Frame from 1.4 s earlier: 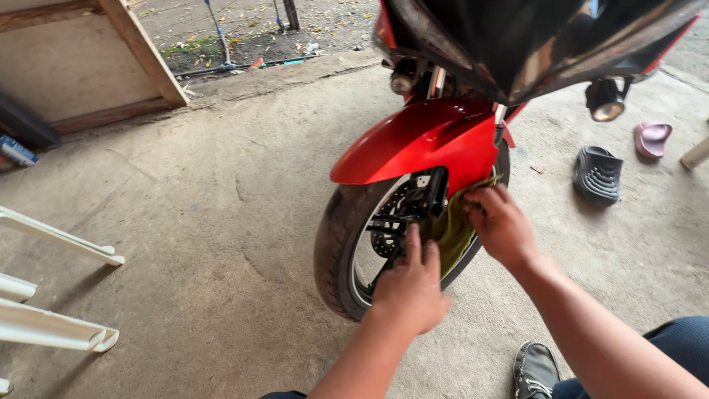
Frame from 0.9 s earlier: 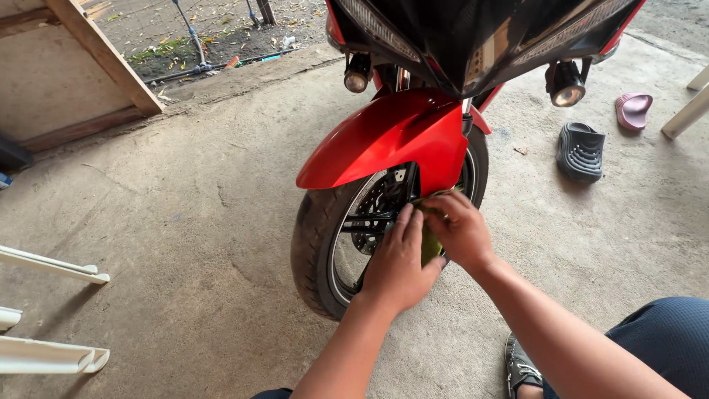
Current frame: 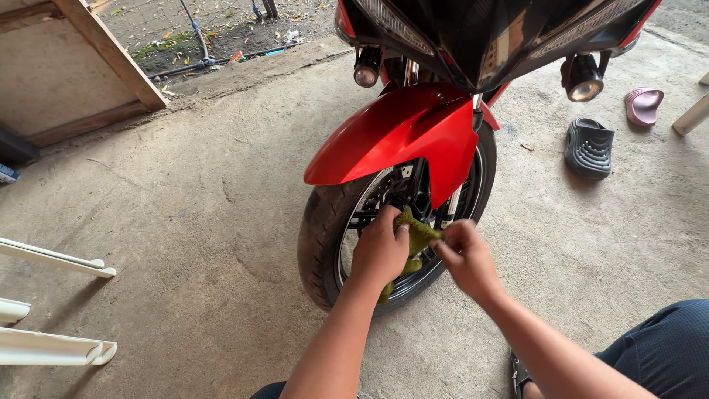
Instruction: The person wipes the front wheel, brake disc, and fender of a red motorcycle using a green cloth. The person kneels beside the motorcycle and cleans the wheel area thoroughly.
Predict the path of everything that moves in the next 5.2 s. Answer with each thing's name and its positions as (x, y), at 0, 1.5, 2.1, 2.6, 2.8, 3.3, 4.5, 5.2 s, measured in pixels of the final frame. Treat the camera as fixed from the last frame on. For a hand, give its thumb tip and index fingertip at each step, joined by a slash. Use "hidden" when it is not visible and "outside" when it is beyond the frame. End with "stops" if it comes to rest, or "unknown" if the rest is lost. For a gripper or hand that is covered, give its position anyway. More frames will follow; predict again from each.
green cloth: (414, 238) (395, 215) (410, 212) (411, 202) (405, 206) (373, 208) (389, 280) (386, 282)
black motorcycle front wheel: (399, 216) (391, 197) (389, 201) (391, 208) (393, 206) (392, 199) (397, 201) (404, 204)
left hand: (405, 225)/(398, 217) (389, 269)/(379, 245) (395, 272)/(380, 247) (392, 268)/(381, 240) (388, 268)/(375, 251) (379, 278)/(357, 274) (362, 258)/(342, 255) (347, 251)/(335, 249)
right hand: (435, 246)/(443, 241) (376, 240)/(374, 233) (391, 228)/(388, 226) (392, 237)/(391, 229) (393, 234)/(393, 229) (377, 240)/(370, 224) (366, 320)/(360, 286) (351, 316)/(347, 275)

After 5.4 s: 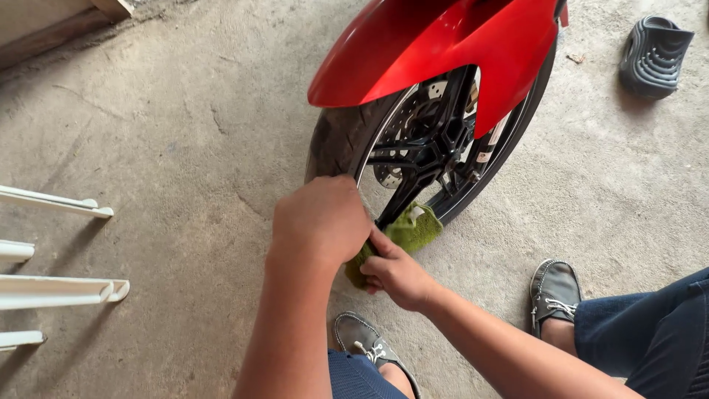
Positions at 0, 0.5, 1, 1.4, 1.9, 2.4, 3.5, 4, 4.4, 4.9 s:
green cloth: (404, 236) (402, 240) (403, 242) (399, 242) (408, 238) (409, 237) (413, 249) (415, 256) (429, 247) (443, 257)
black motorcycle front wheel: (429, 150) (427, 159) (430, 156) (427, 155) (424, 150) (422, 148) (426, 150) (425, 158) (419, 160) (420, 163)
left hand: (356, 216)/(345, 210) (349, 212)/(341, 209) (360, 215)/(342, 206) (356, 218)/(342, 207) (370, 237)/(364, 222) (370, 234)/(369, 212) (367, 229)/(368, 218) (403, 240)/(392, 228) (425, 230)/(380, 194) (431, 233)/(382, 195)
right hand: (365, 267)/(353, 221) (367, 266)/(358, 217) (366, 272)/(360, 221) (372, 276)/(367, 229) (376, 278)/(368, 252) (395, 268)/(394, 228) (415, 248)/(420, 217) (408, 243)/(411, 224) (417, 254)/(416, 243) (462, 234)/(444, 208)

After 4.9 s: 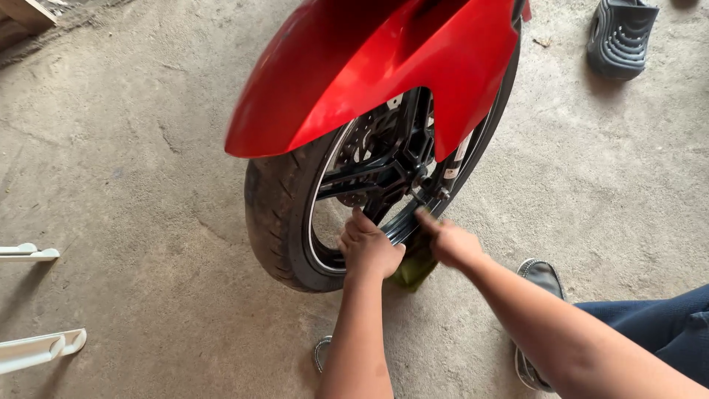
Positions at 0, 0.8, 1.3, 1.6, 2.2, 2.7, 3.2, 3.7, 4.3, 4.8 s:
green cloth: (418, 264) (430, 250) (427, 252) (424, 244) (414, 257) (424, 251) (411, 244) (408, 245) (430, 227) (429, 236)
left hand: (402, 243)/(348, 206) (393, 242)/(345, 207) (392, 245)/(344, 207) (387, 245)/(343, 205) stops
right hand: (435, 239)/(416, 212) (455, 218)/(438, 193) (444, 235)/(428, 203) (413, 257)/(399, 218) (434, 232)/(412, 205) (438, 224)/(429, 196) (415, 214)/(422, 190) (417, 222)/(418, 192) (448, 189)/(452, 183) (449, 205)/(452, 203)

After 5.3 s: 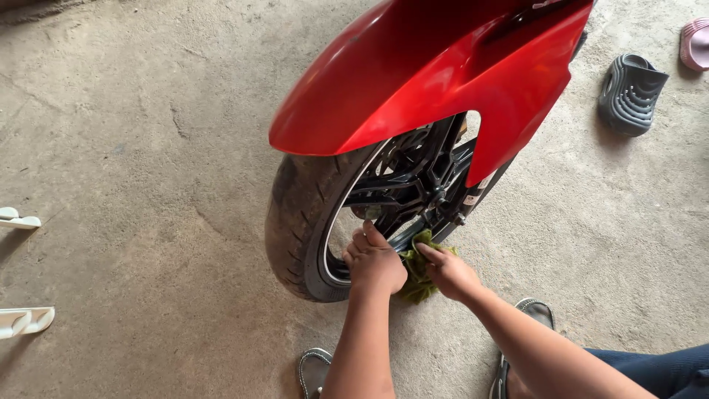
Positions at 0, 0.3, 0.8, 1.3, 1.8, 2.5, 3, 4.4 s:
green cloth: (420, 269) (429, 269) (422, 270) (430, 269) (417, 274) (464, 232) (407, 231) (351, 253)
black motorcycle front wheel: (404, 186) (407, 187) (410, 183) (403, 185) (406, 187) (394, 178) (419, 182) (424, 183)
left hand: (394, 263)/(360, 219) (402, 256)/(360, 217) (395, 263)/(358, 216) (405, 258)/(358, 216) (391, 262)/(357, 217) (404, 261)/(363, 212) (353, 226)/(345, 214) (297, 257)/(272, 217)
right hand: (439, 261)/(423, 238) (407, 280)/(393, 256) (430, 267)/(432, 242) (397, 281)/(400, 270) (424, 265)/(405, 242) (474, 199)/(478, 180) (404, 182)/(407, 163) (344, 208)/(354, 197)

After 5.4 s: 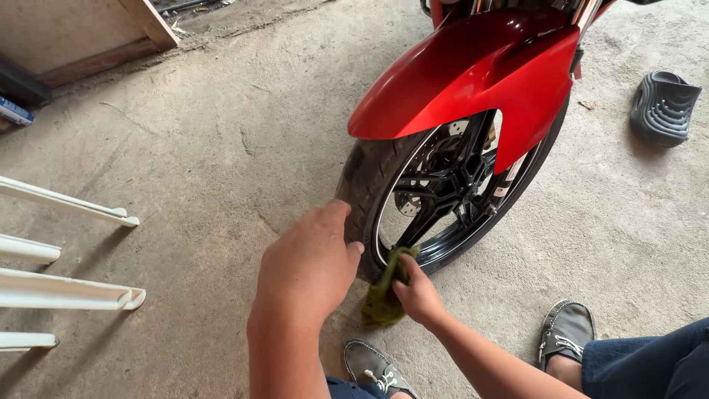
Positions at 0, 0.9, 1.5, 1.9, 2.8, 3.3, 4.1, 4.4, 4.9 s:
green cloth: (387, 292) (417, 283) (437, 256) (450, 242) (445, 233) (412, 207) (412, 212) (422, 228) (442, 264)
black motorcycle front wheel: (449, 183) (448, 177) (437, 173) (436, 179) (438, 188) (443, 185) (450, 189) (451, 188) (445, 187)
left hand: (358, 245)/(340, 207) (363, 241)/(346, 211) (405, 252)/(396, 232) (435, 209)/(428, 174) (439, 258)/(431, 252) (445, 283)/(434, 266) (440, 274)/(433, 265) (421, 265)/(420, 258) (414, 262)/(410, 258)
right hand: (393, 282)/(398, 254) (430, 251)/(410, 229) (445, 219)/(454, 182) (436, 199)/(442, 163) (428, 213)/(419, 175) (414, 229)/(409, 194) (419, 222)/(422, 179) (399, 251)/(408, 196) (435, 240)/(438, 194)

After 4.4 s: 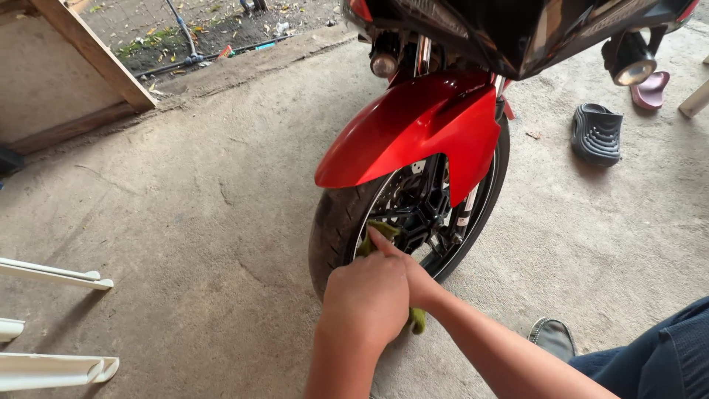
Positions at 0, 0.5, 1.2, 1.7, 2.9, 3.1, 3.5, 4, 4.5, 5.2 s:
green cloth: (390, 255) (413, 288) (424, 290) (403, 306) (364, 283) (367, 319) (382, 352) (400, 335) (413, 333) (423, 320)
black motorcycle front wheel: (410, 216) (403, 216) (408, 214) (411, 212) (422, 228) (426, 226) (426, 226) (423, 218) (412, 218) (401, 215)
left hand: (388, 290)/(388, 284) (382, 288)/(379, 285) (375, 283)/(377, 279) (379, 282)/(381, 274) (394, 320)/(373, 279) (400, 309)/(375, 271) (395, 307)/(374, 270) (402, 306)/(378, 277) (392, 310)/(368, 280) (394, 314)/(377, 290)
right hand: (371, 280)/(375, 226) (404, 266)/(403, 222) (421, 272)/(433, 235) (385, 287)/(385, 273) (363, 298)/(357, 273) (363, 329)/(366, 295) (400, 346)/(391, 306) (415, 322)/(406, 286) (437, 306)/(422, 280) (446, 284)/(432, 266)

